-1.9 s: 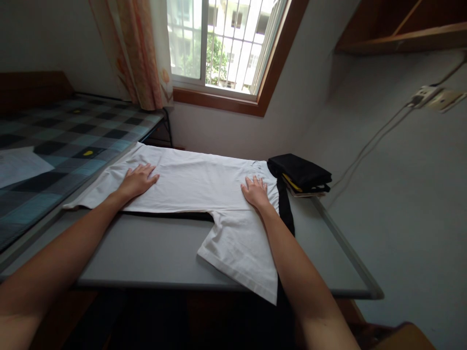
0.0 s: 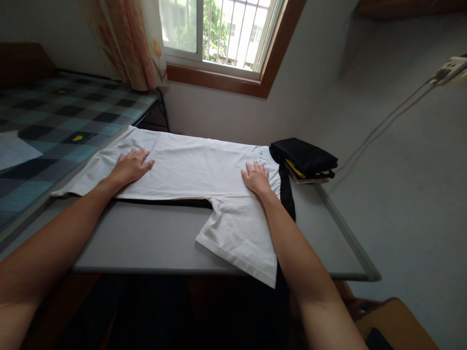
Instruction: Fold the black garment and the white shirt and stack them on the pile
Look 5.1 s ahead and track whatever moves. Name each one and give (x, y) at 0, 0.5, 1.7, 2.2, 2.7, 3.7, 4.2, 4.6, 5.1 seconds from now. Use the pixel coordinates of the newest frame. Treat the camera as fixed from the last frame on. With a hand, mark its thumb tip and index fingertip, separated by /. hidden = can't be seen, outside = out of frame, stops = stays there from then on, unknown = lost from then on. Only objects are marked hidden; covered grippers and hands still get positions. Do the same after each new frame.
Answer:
left hand: (152, 161)/(149, 152) (153, 160)/(150, 151) (152, 161)/(148, 152) (152, 161)/(148, 152) (153, 160)/(144, 144) (152, 161)/(149, 153) (154, 161)/(150, 160) (156, 163)/(154, 161) (156, 163)/(155, 160)

